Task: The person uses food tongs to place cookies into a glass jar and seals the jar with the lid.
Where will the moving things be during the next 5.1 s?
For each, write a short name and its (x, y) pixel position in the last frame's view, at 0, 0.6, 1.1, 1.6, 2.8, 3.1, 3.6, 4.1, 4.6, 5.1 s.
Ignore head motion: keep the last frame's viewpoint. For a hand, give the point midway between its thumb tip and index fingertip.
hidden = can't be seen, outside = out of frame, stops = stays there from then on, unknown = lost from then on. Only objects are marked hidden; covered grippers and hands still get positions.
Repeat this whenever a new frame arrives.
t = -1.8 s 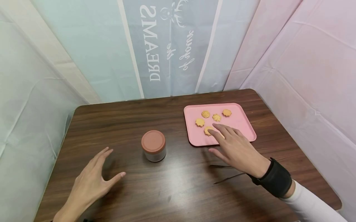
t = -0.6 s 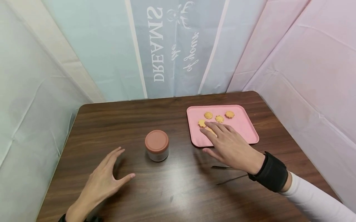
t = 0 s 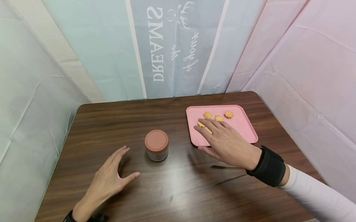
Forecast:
left hand: (135, 162) (138, 160) (141, 157) (145, 156) (153, 155) (154, 155) (155, 153) (156, 150) (156, 147) (157, 147)
right hand: (200, 138) (191, 139) (185, 140) (178, 143) (165, 148) (162, 149) (157, 151) (152, 151) (150, 151) (149, 150)

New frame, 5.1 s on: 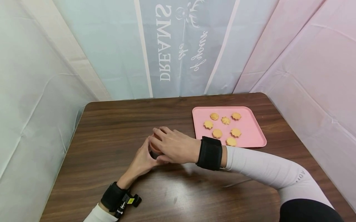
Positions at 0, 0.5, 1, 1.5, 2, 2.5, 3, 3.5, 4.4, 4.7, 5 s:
left hand: (162, 147) (164, 145) (166, 147) (167, 148) (169, 151) (169, 151) (168, 149) (168, 152) stops

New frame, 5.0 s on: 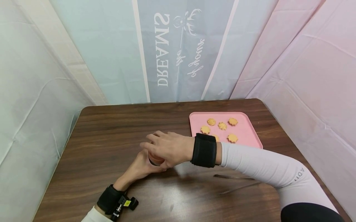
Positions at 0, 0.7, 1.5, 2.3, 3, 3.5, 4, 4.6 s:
right hand: (151, 159) (151, 157) (153, 159) (156, 163) (158, 161) (159, 161) (153, 160) (155, 159)

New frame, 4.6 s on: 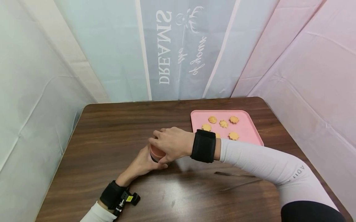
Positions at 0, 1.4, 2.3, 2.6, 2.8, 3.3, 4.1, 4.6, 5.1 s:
reddish-brown round jar lid: (159, 149) (161, 150) (173, 145) (180, 144) (186, 146) (192, 154) (192, 166) (194, 168) (195, 169)
right hand: (156, 156) (160, 158) (172, 149) (178, 151) (184, 151) (190, 160) (192, 173) (192, 175) (193, 176)

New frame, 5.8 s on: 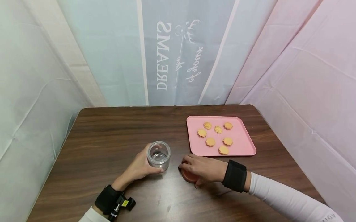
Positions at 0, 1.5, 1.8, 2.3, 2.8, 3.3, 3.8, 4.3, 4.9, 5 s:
metal food tongs: (233, 183) (233, 183) (233, 183) (233, 183) (233, 183) (233, 181) (232, 178) (233, 177) (233, 169) (233, 167)
left hand: (164, 160) (159, 153) (152, 146) (144, 141) (142, 139) stops
right hand: (189, 180) (214, 174) (222, 173) (228, 176) (230, 178) (233, 180) (233, 180) (234, 179) (233, 172) (233, 170)

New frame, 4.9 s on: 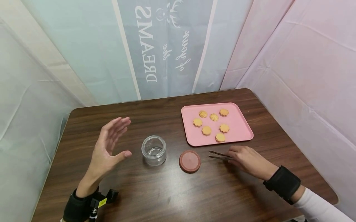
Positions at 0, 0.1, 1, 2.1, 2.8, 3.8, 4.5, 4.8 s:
metal food tongs: (229, 158) (229, 156) (220, 147) (192, 144) (181, 145) (169, 148) stops
left hand: (127, 136) (127, 136) (133, 133) (152, 138) (162, 144) (167, 151) stops
right hand: (231, 161) (230, 159) (224, 149) (196, 146) (183, 146) (173, 149) stops

